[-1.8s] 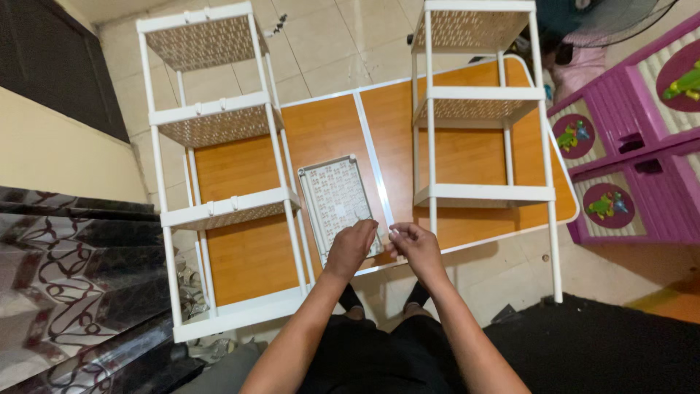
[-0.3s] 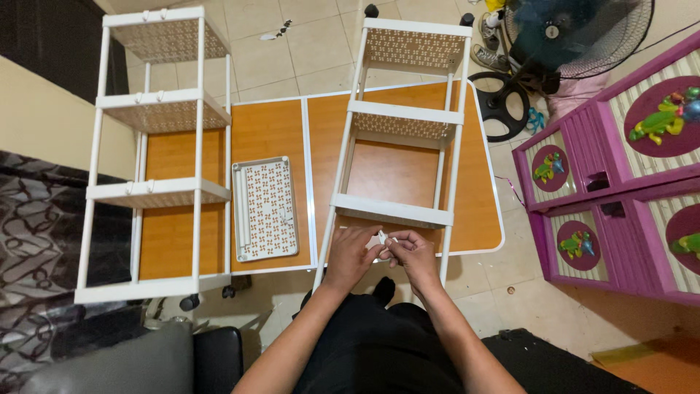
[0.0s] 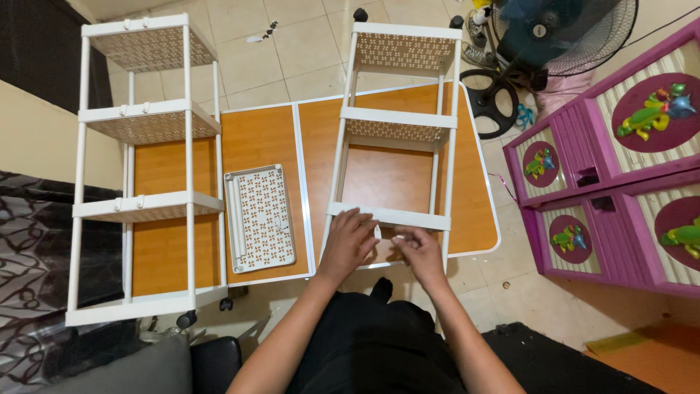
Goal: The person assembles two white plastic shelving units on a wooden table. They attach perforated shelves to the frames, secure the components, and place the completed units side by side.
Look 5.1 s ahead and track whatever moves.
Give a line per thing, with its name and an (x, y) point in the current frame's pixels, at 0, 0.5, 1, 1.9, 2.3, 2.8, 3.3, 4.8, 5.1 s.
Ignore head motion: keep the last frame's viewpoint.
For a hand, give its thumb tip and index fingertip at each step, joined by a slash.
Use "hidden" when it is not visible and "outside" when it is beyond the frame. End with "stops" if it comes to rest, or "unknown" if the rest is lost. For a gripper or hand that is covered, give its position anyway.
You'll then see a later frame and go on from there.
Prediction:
small white plastic hook: (377, 232) (378, 221) stops
small white plastic hook: (398, 239) (397, 220) (403, 221) (398, 223) (395, 223) (398, 220) stops
left hand: (376, 241)/(375, 221) (376, 229)/(378, 211) (376, 230)/(380, 212) (378, 227)/(380, 210) stops
right hand: (395, 241)/(395, 232) (396, 218)/(401, 209) (404, 224)/(401, 207) (397, 230)/(400, 215) (392, 228)/(398, 217) (395, 223)/(401, 210) (396, 227)/(401, 214) (397, 228)/(399, 222) (398, 224)/(404, 211)

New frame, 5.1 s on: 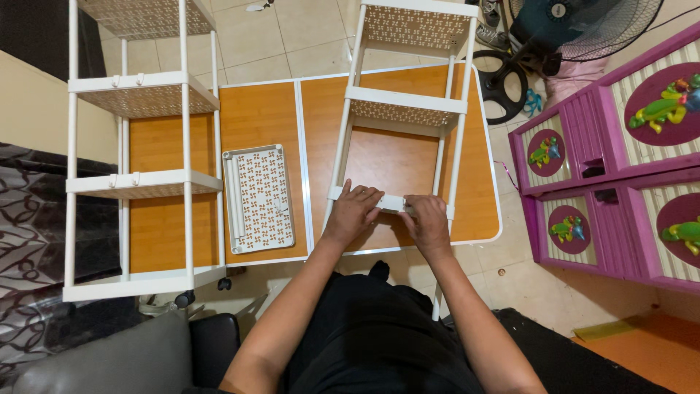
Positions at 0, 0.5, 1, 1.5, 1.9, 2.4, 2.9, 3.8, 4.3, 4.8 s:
small white plastic hook: hidden hidden hidden hidden hidden hidden (275, 203) (267, 200) (299, 205) (365, 213)
small white plastic hook: hidden hidden hidden hidden hidden hidden (281, 205) (277, 199) (307, 207) (377, 217)
left hand: (378, 210)/(381, 194) (378, 211)/(379, 193) (376, 208)/(376, 186) (289, 218)/(291, 206) (258, 217)/(259, 208) (267, 204)/(276, 197) (269, 208)/(274, 207) (262, 198)/(271, 185) (297, 209)/(305, 201) (360, 216)/(367, 209)
right hand: (400, 212)/(407, 199) (401, 215)/(407, 201) (402, 218)/(407, 198) (358, 223)/(354, 212) (288, 218)/(288, 211) (279, 209)/(282, 201) (279, 210)/(282, 207) (277, 200)/(278, 191) (305, 209)/(303, 202) (377, 224)/(377, 212)

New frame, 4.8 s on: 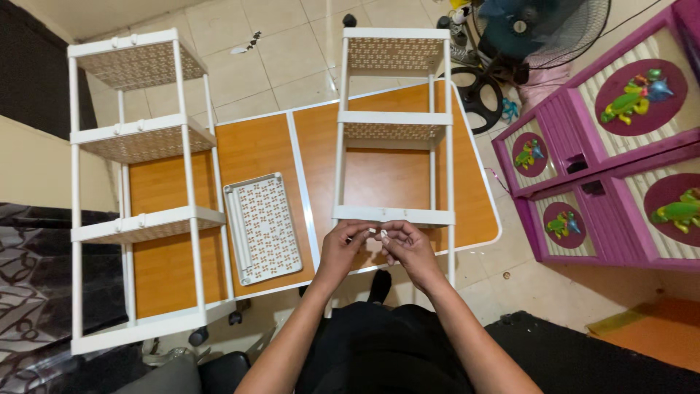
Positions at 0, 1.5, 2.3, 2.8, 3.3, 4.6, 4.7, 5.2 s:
small white plastic hook: (372, 231) (374, 183) (381, 122) stops
small white plastic hook: (384, 233) (417, 189) (406, 126) (405, 122) stops
left hand: (367, 234)/(373, 227) (376, 187)/(379, 170) (383, 126)/(382, 110) (381, 127)/(382, 112) (383, 124)/(383, 111) (383, 121)/(385, 105) stops
right hand: (385, 240)/(383, 228) (418, 194)/(418, 179) (405, 131)/(409, 116) (403, 124)/(407, 109) (404, 123)/(405, 107) stops

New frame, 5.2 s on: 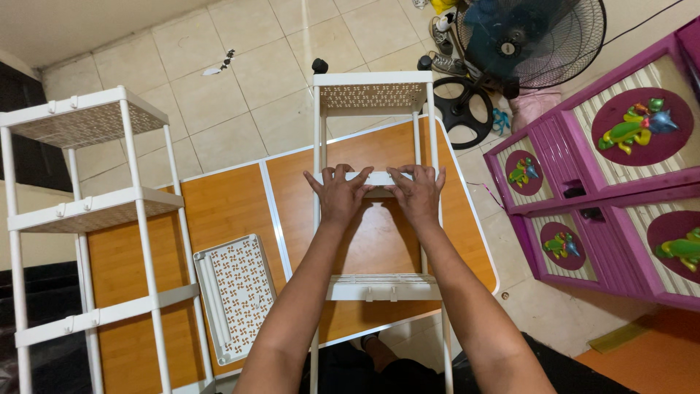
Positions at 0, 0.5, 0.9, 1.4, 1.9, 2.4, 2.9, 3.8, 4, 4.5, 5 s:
small white plastic hook: hidden hidden hidden hidden hidden hidden (256, 299) (247, 302) (246, 303) (262, 286) (266, 283)
left hand: (369, 188)/(371, 170) (358, 197)/(344, 166) (324, 275)/(307, 253) (255, 340)/(245, 324) (238, 350)/(225, 330) (233, 348)/(221, 324) (230, 335)/(227, 316) (231, 321)/(229, 304) (242, 312)/(244, 297) (260, 289)/(261, 284) (262, 283)/(266, 279)
right hand: (388, 189)/(387, 171) (402, 196)/(405, 173) (395, 254)/(393, 238) (314, 334)/(306, 323) (244, 339)/(240, 328) (242, 317)/(242, 307) (257, 307)/(258, 293) (252, 303)/(253, 300) (256, 304)/(255, 295) (265, 287)/(264, 281) (270, 283)/(270, 279)

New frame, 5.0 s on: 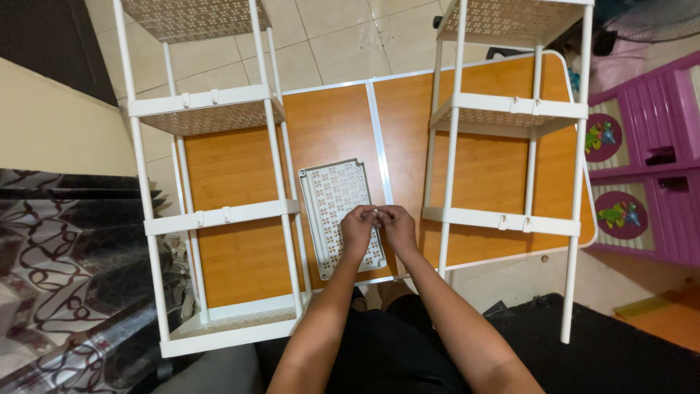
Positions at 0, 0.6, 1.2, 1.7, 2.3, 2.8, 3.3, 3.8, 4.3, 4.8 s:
short white plastic rod: (315, 218) (315, 218) (315, 218) (315, 218) (315, 218) (315, 218) (315, 218) (320, 211) (337, 208) (375, 201)
short white plastic rod: (311, 219) (311, 219) (311, 219) (311, 219) (311, 219) (311, 219) (311, 219) (311, 219) (346, 211) (370, 203)
left hand: (374, 213)/(375, 209) (375, 210)/(375, 207) (377, 212)/(375, 209) (373, 212)/(374, 207) (374, 210)/(375, 210) (370, 209)/(369, 208) (330, 231)/(321, 225) (333, 233)/(329, 239) (344, 233)/(348, 238) (361, 242)/(359, 228)
right hand: (382, 213)/(380, 210) (381, 211)/(383, 210) (383, 212)/(384, 211) (380, 212)/(381, 212) (380, 209)/(381, 210) (381, 206)/(381, 205) (344, 229)/(338, 225) (336, 236)/(334, 232) (351, 239)/(353, 234) (369, 227)/(374, 222)

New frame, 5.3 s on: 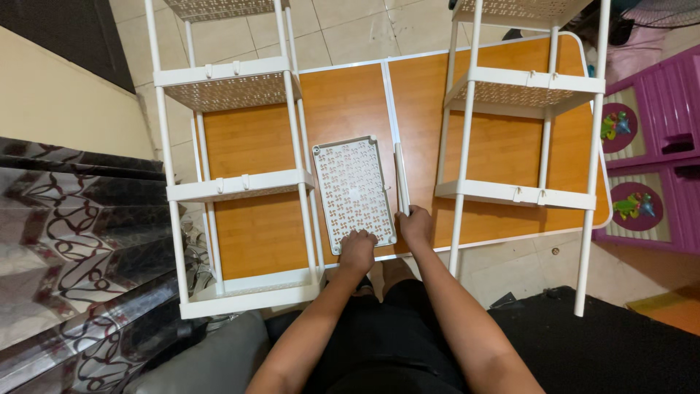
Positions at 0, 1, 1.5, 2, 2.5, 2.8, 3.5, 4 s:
white perforated shelf tray: (353, 195) (351, 193) (354, 195) (358, 175) (357, 213) (389, 241) (471, 302) (534, 341)
short white plastic rod: (402, 182) (408, 200) (413, 222) (434, 252) (464, 307) (506, 369) outside outside
short white plastic rod: (398, 184) hidden hidden (377, 204) stops
small white plastic hook: (387, 188) (381, 181) (384, 184) (372, 162) (347, 118) (368, 132) (438, 172) (477, 200)
left hand: (367, 250)/(375, 242) (358, 243)/(364, 241) (359, 246)/(364, 240) (348, 221)/(344, 217) (324, 228)/(322, 212) (335, 256)/(334, 227) (430, 295)/(419, 261) (491, 314)/(482, 286)
right hand: (398, 213)/(404, 213) (401, 226)/(404, 218) (404, 247)/(408, 235) (429, 274)/(429, 254) (465, 302)/(462, 274) (503, 334)/(493, 304) (586, 366)/(562, 338) (596, 358)/(563, 330)

